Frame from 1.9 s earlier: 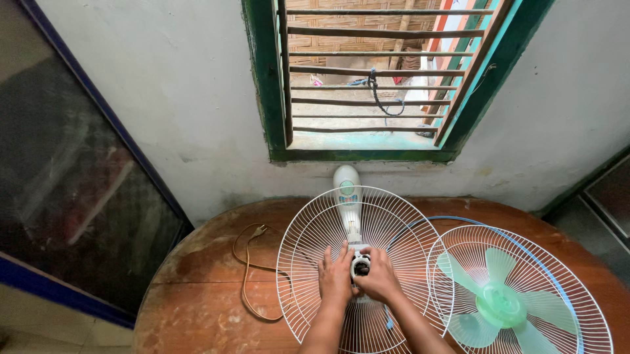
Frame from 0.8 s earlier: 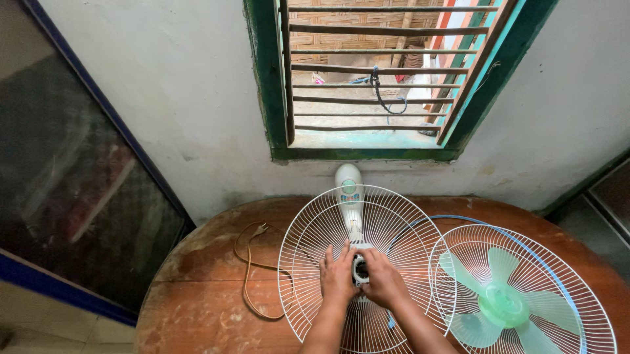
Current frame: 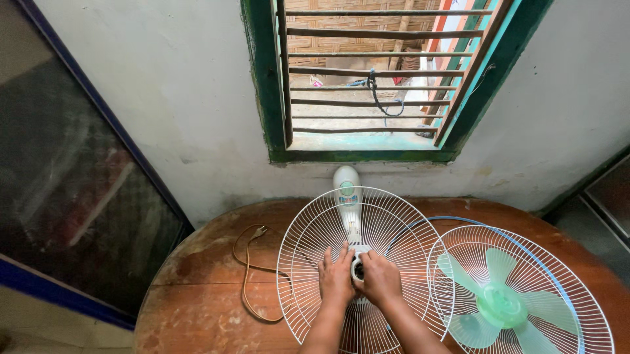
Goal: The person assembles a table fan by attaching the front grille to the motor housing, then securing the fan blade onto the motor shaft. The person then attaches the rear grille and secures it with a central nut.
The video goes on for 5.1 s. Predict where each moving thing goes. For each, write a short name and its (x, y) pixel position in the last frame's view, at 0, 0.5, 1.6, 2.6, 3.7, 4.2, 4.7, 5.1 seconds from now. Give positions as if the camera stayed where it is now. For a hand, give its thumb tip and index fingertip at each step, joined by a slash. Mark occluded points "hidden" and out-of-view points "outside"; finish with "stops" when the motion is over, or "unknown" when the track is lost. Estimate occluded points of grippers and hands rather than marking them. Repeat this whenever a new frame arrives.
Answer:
right hand: (357, 281)/(363, 259) (358, 294)/(356, 260) (364, 285)/(356, 260) (352, 278)/(370, 262) (351, 275)/(374, 254) (352, 277)/(370, 262) (360, 287)/(359, 260) (351, 270)/(375, 245)

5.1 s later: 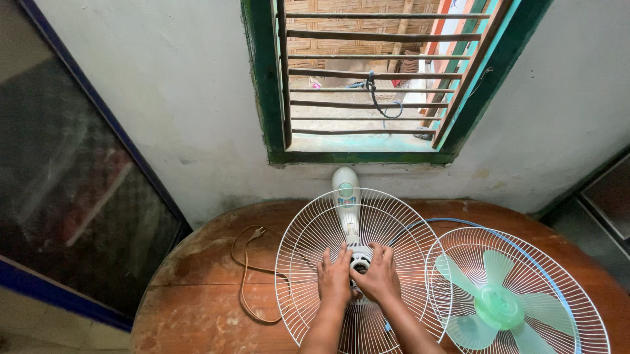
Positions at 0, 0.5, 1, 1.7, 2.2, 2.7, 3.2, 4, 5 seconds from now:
right hand: (349, 271)/(373, 246) (350, 276)/(370, 263) (354, 296)/(353, 263) (353, 278)/(375, 258) (355, 293)/(355, 257) (356, 281)/(359, 252) (350, 277)/(366, 257) (358, 287)/(356, 253) (353, 289)/(354, 257)

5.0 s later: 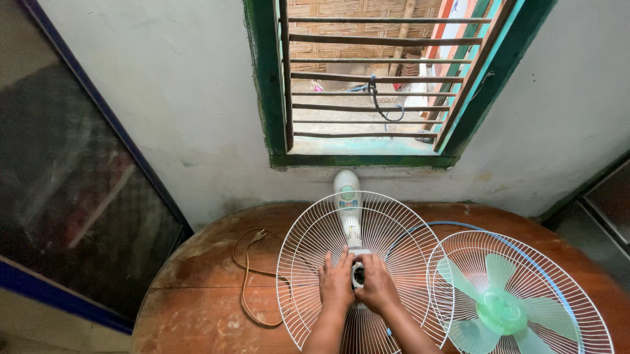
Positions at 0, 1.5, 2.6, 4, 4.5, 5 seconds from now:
right hand: (355, 293)/(356, 261) (361, 292)/(357, 260) (351, 283)/(369, 263) (353, 287)/(363, 263) (358, 293)/(357, 262) (352, 282)/(365, 257)

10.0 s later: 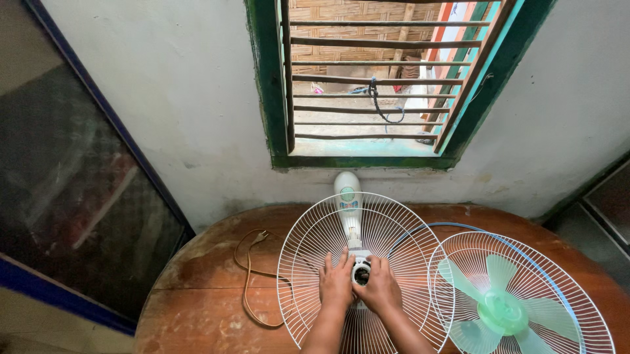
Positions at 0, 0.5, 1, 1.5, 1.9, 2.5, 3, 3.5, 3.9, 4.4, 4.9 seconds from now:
right hand: (352, 285)/(371, 262) (359, 295)/(357, 265) (350, 285)/(368, 259) (358, 288)/(366, 263) (358, 291)/(359, 259) (352, 284)/(368, 261) (360, 292)/(358, 262) (352, 282)/(370, 262) (358, 288)/(360, 262) (351, 280)/(371, 255) (357, 290)/(361, 260)

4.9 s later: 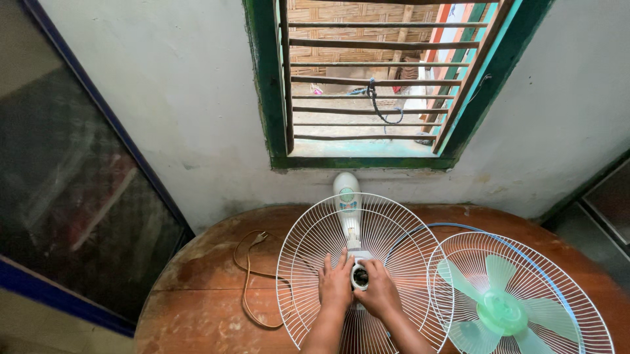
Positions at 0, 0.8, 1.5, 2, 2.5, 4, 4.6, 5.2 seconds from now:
left hand: (350, 295)/(352, 255) (350, 296)/(352, 255) (349, 299)/(352, 256) (348, 293)/(351, 255) (350, 297)/(351, 255) (351, 300)/(350, 255) (349, 300)/(349, 258) (349, 291)/(348, 270)
right hand: (357, 292)/(361, 262) (351, 283)/(374, 259) (359, 294)/(366, 258) (350, 284)/(375, 260) (358, 295)/(361, 264) stops

